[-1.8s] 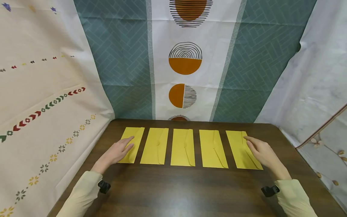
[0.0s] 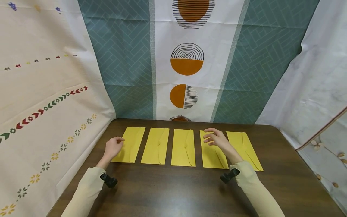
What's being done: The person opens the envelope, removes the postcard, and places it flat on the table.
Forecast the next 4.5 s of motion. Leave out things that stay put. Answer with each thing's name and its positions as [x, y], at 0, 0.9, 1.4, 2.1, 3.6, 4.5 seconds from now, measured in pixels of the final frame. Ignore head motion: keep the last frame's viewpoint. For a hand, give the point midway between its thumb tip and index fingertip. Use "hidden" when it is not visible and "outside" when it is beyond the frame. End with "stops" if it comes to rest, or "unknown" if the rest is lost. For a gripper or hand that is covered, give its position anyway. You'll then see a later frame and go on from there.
yellow envelope: [129, 144] [129, 144] [130, 144] [129, 142] [172, 140] [181, 144]
left hand: [121, 142] [121, 149] [121, 150] [118, 145] [163, 139] [172, 141]
right hand: [205, 133] [185, 134] [176, 135] [170, 139] [178, 139] [192, 140]

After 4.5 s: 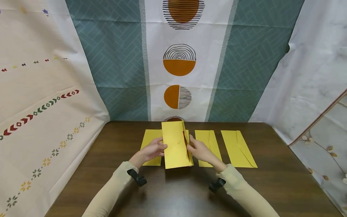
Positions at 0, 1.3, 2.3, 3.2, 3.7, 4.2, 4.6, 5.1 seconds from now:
red postcard: [185, 139] [188, 147] [190, 149] [193, 145] [193, 144] [194, 144] [197, 143] [203, 140]
right hand: [187, 140] [188, 146] [188, 148] [197, 141] [199, 139] [198, 140] [203, 138] [210, 137]

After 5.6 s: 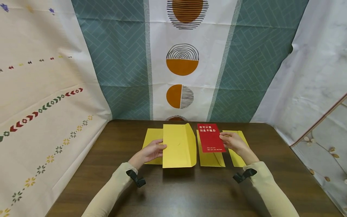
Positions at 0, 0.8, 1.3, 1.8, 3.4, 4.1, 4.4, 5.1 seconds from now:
yellow envelope: [177, 145] [174, 143] [169, 140] [157, 137] [125, 142] stops
red postcard: [211, 138] [221, 137] [234, 133] [246, 133] [262, 141] [261, 141] stops
left hand: [167, 144] [163, 141] [155, 138] [146, 137] [109, 142] [110, 144] [110, 145] [111, 141]
right hand: [218, 135] [227, 135] [239, 132] [252, 131] [271, 140] unknown

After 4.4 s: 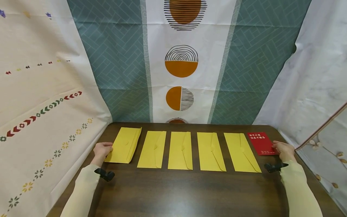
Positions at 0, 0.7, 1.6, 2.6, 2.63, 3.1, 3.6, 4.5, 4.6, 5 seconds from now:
left hand: [109, 148] [110, 143] [121, 133] [141, 136] [142, 136] [146, 139] [146, 141] stops
right hand: [272, 144] [274, 141] [263, 132] [228, 129] [227, 129] [213, 132] [197, 136] [168, 144] [166, 144] [164, 144]

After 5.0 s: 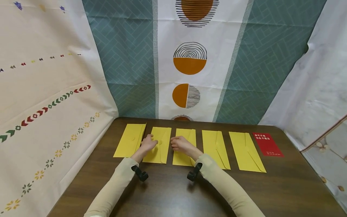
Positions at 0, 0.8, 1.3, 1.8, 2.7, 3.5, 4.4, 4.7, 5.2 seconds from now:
yellow envelope: [158, 145] [163, 147] [162, 142] [164, 139] [171, 141] [177, 143] stops
left hand: [153, 139] [151, 141] [152, 139] [155, 135] [163, 138] [168, 140] stops
right hand: [169, 141] [166, 142] [166, 141] [169, 138] [176, 140] [183, 141] [184, 141] [185, 141] [192, 136]

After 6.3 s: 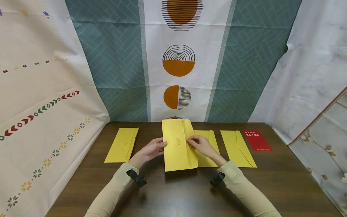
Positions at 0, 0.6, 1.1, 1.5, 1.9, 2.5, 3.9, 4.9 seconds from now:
yellow envelope: [177, 145] [179, 145] [178, 145] [177, 145] [178, 146] [178, 146] [170, 145] [166, 144]
left hand: [168, 142] [170, 143] [170, 142] [168, 142] [169, 143] [168, 144] [161, 142] [156, 141]
right hand: [186, 142] [186, 145] [186, 145] [186, 142] [184, 142] [185, 142] [193, 138] [199, 136]

